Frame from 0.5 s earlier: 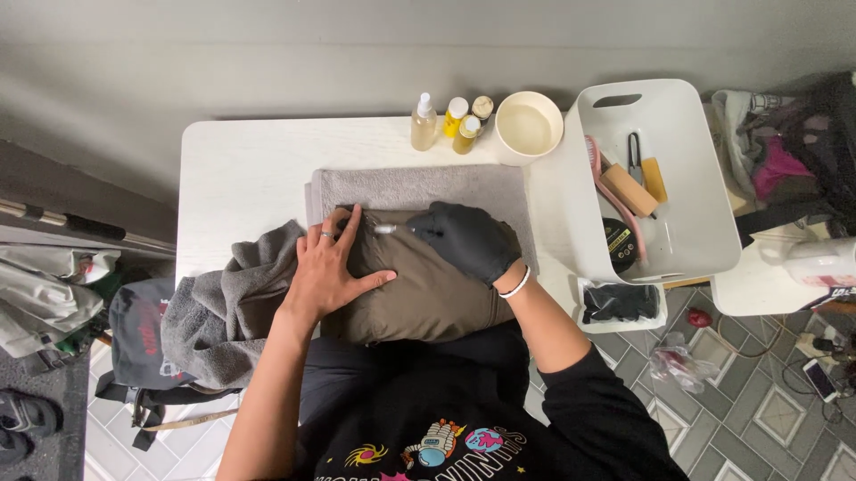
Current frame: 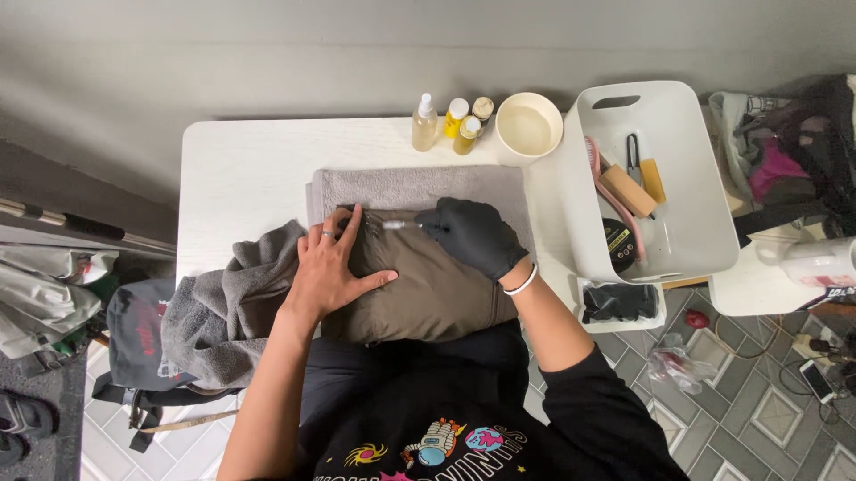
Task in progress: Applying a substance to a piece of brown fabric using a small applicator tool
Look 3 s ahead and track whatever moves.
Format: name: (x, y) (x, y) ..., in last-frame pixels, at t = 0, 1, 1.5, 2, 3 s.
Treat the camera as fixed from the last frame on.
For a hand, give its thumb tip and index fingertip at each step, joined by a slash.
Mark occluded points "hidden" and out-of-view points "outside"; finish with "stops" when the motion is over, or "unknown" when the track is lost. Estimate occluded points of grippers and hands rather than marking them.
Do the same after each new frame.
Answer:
right hand: (417, 224)/(435, 232) (419, 221)/(438, 231) (418, 212)/(430, 227) (403, 215)/(417, 228) (412, 224)/(431, 243)

